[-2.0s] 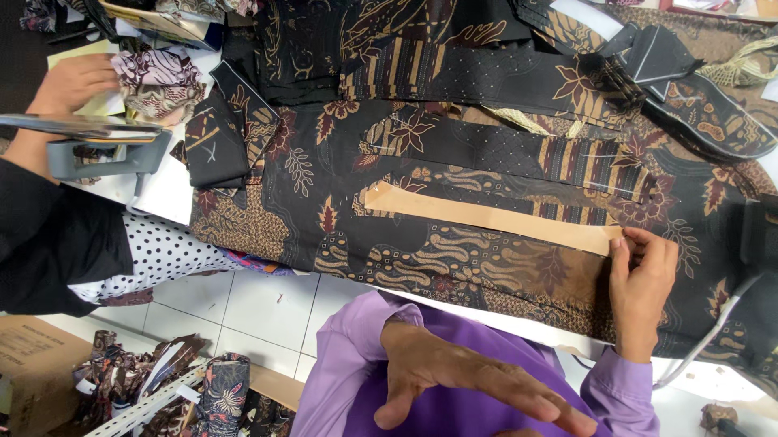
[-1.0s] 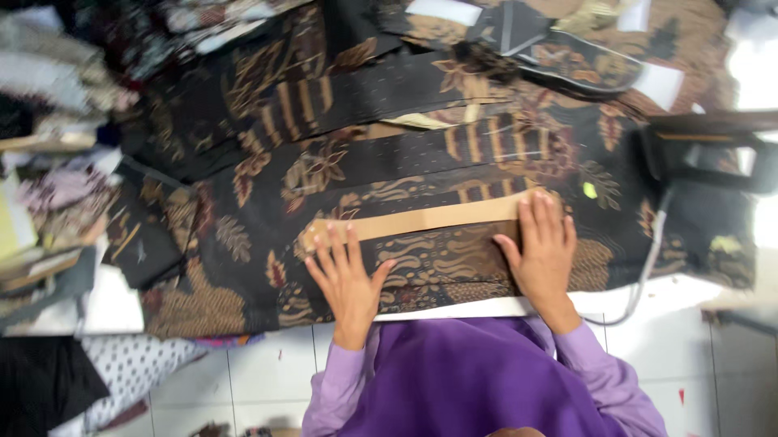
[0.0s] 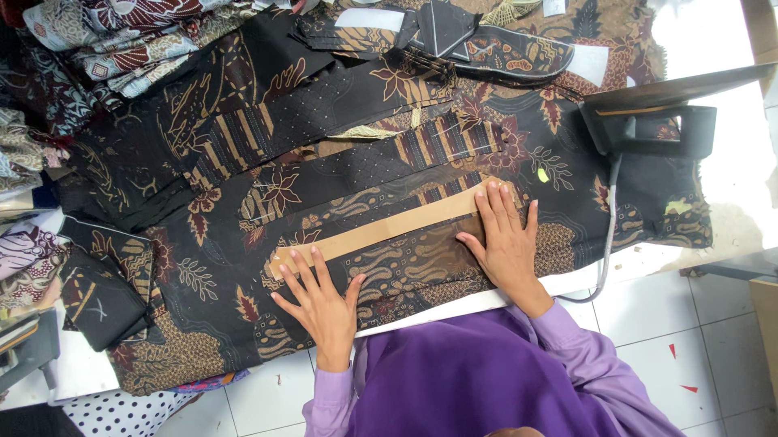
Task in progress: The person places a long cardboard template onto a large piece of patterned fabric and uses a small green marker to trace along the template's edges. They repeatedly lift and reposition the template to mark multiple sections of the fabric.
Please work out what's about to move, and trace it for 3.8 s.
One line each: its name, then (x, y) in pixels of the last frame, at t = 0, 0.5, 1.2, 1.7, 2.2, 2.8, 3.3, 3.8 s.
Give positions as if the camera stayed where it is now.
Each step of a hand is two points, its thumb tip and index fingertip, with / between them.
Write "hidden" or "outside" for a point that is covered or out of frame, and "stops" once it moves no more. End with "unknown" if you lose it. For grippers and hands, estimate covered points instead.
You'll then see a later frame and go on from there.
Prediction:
long tan cardboard template: (387, 227) (383, 229) (372, 240) (373, 237) (383, 225) (384, 222) (365, 238) (353, 242)
small green marking chalk: (542, 175) (542, 175) (542, 175) (542, 175) (542, 175) (542, 175) (538, 172) (390, 198)
left hand: (362, 275)/(311, 248) (360, 275)/(307, 251) (355, 279)/(293, 256) (356, 277)/(296, 254) (365, 270)/(315, 248) (365, 269)/(317, 247) (358, 274)/(305, 254) (361, 271)/(304, 252)
right hand: (459, 235)/(481, 192) (455, 235)/(472, 194) (450, 241)/(463, 205) (452, 241)/(463, 204) (459, 233)/(470, 195) (460, 231)/(473, 192) (539, 183)/(549, 183) (393, 208)/(393, 199)

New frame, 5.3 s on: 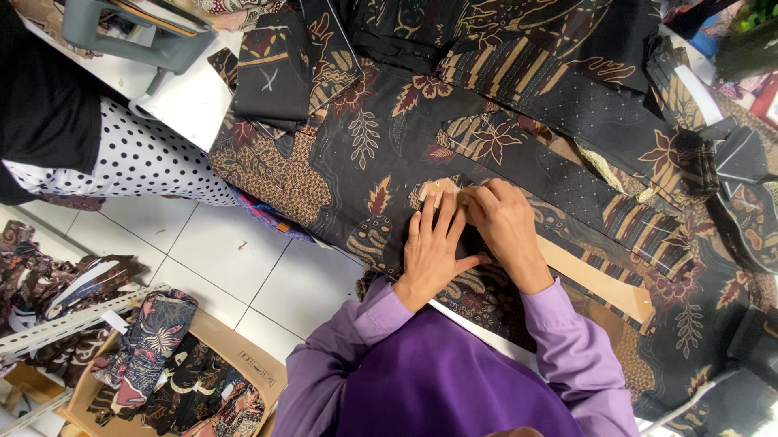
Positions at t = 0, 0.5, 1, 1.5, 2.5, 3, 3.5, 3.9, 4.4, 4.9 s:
left hand: (485, 259)/(462, 203) (488, 257)/(459, 202) (485, 257)/(460, 204) (488, 258)/(461, 204) (486, 257)/(460, 206) (471, 254)/(461, 209) (443, 202)/(454, 201) stops
right hand: (469, 201)/(468, 192) (450, 185)/(449, 174) (444, 193)/(444, 183) (444, 181)/(440, 168) (434, 195)/(432, 186) (475, 209)/(478, 200) (472, 215)/(475, 210) (454, 223)/(458, 219) (448, 222)/(452, 217) (428, 215)/(429, 207)

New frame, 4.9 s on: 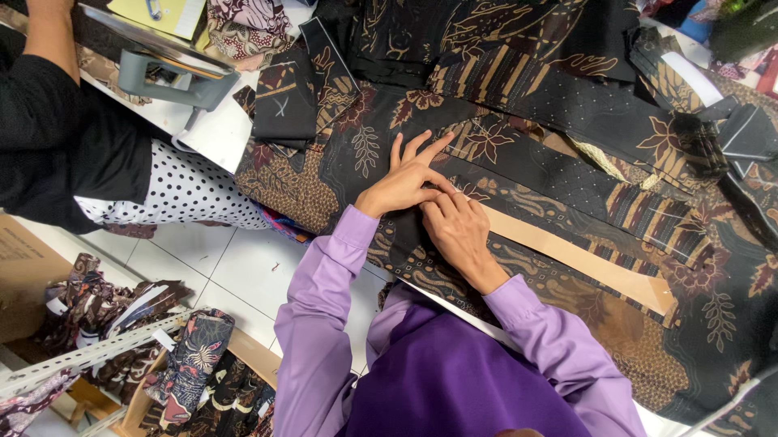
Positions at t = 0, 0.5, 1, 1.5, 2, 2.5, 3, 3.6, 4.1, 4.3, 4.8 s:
left hand: (440, 200)/(450, 195) (440, 203)/(452, 199) (447, 200)/(458, 193) (453, 202)/(465, 198) (450, 200)/(461, 196) (448, 200)/(459, 195) (561, 257)/(580, 252) (612, 326)/(631, 294) stops
right hand: (428, 213)/(427, 205) (475, 228)/(477, 215) (515, 264)/(519, 254) (595, 288)/(602, 281) (642, 305)/(648, 301) (640, 303)/(646, 298) (641, 301)/(645, 297) (673, 300)/(678, 291) (653, 286)/(658, 274) (652, 287)/(657, 273) (650, 295)/(653, 278)

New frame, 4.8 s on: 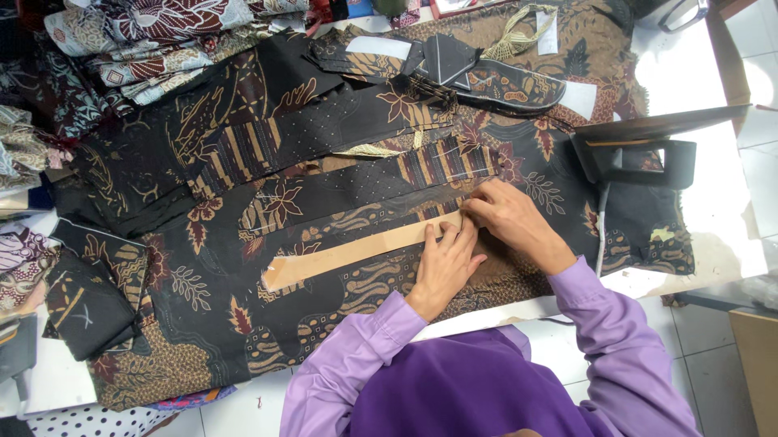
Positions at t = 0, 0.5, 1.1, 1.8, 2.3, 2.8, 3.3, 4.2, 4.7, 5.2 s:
small green marking chalk: hidden hidden hidden (512, 200) (503, 209) (501, 218) hidden hidden (538, 206) (533, 208)
left hand: (482, 256)/(469, 222) (485, 255)/(477, 216) (498, 248)/(489, 210) (493, 247)/(486, 213) (487, 243)/(491, 212) (476, 231)/(490, 213) (463, 223)/(490, 215) (464, 225)/(490, 218) (461, 221)/(490, 215) (370, 237)/(369, 206)
right hand: (477, 218)/(468, 205) (501, 206)/(488, 193) (514, 212)/(502, 201) (521, 209)/(519, 199) (508, 216)/(509, 206) (507, 227)/(507, 218) (495, 241)/(492, 229) (498, 236)/(496, 225) (543, 210)/(547, 204) (483, 220)/(500, 200)

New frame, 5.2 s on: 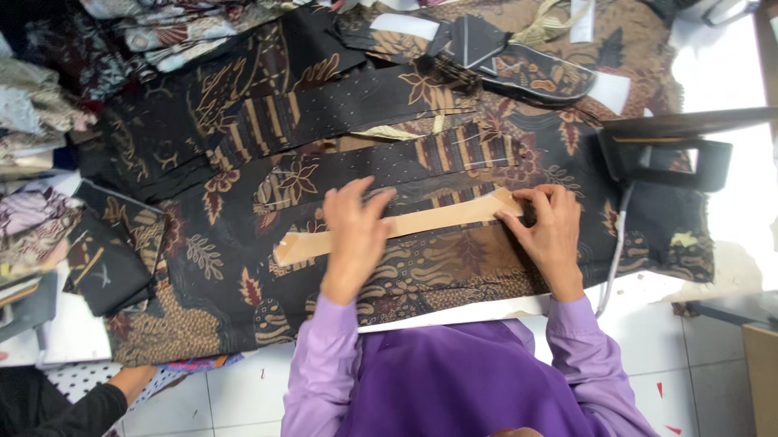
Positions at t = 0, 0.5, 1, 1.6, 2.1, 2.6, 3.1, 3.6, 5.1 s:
long tan cardboard template: (399, 225) (402, 230) (403, 263) (399, 273) stops
dark batik fabric strip: (401, 210) (401, 210) (388, 237) (390, 231) (391, 218) (374, 168) (384, 169) stops
dark batik fabric strip: hidden hidden hidden hidden hidden hidden (427, 74) (359, 107) (423, 246)
left hand: (386, 224)/(388, 193) (317, 264)/(297, 232) (272, 257)/(258, 238) (274, 259)/(271, 253) (267, 249)/(264, 242) (268, 178)/(258, 158) (373, 173)/(366, 158) (344, 161)/(351, 142) (315, 362)/(307, 353)
right hand: (502, 214)/(520, 195) (493, 219)/(513, 202) (527, 234)/(530, 225) (512, 213)/(519, 194) (511, 202)/(517, 192) (474, 110)/(479, 100) (439, 95)/(444, 86) (381, 178)/(380, 184) (531, 166)/(532, 150)

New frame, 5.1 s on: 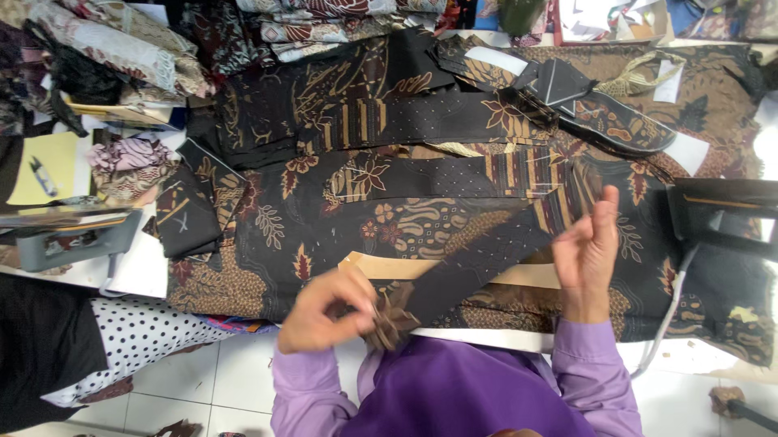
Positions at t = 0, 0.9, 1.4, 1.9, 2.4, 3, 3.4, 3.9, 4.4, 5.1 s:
long tan cardboard template: (435, 269) (435, 269) (471, 263) (468, 249) (450, 246) (456, 241) (479, 232) (477, 231) (453, 239) (450, 236)
dark batik fabric strip: (481, 259) (464, 233) stops
left hand: (372, 322)/(370, 310) (357, 229)/(349, 205) (374, 280)/(362, 245) (354, 259)/(353, 252) (373, 255)/(361, 244) (421, 274)/(384, 230) (430, 270)/(399, 232) (430, 273)/(398, 233) (422, 275)/(383, 235) (421, 273)/(382, 231)
right hand: (608, 202)/(610, 190) (602, 241)/(626, 227) (571, 284)/(592, 269) (594, 258)/(596, 249) (571, 245)/(580, 243) (522, 266)/(548, 240) (516, 269)/(555, 235) (516, 268)/(554, 233) (508, 273)/(543, 240) (507, 269)/(541, 237)

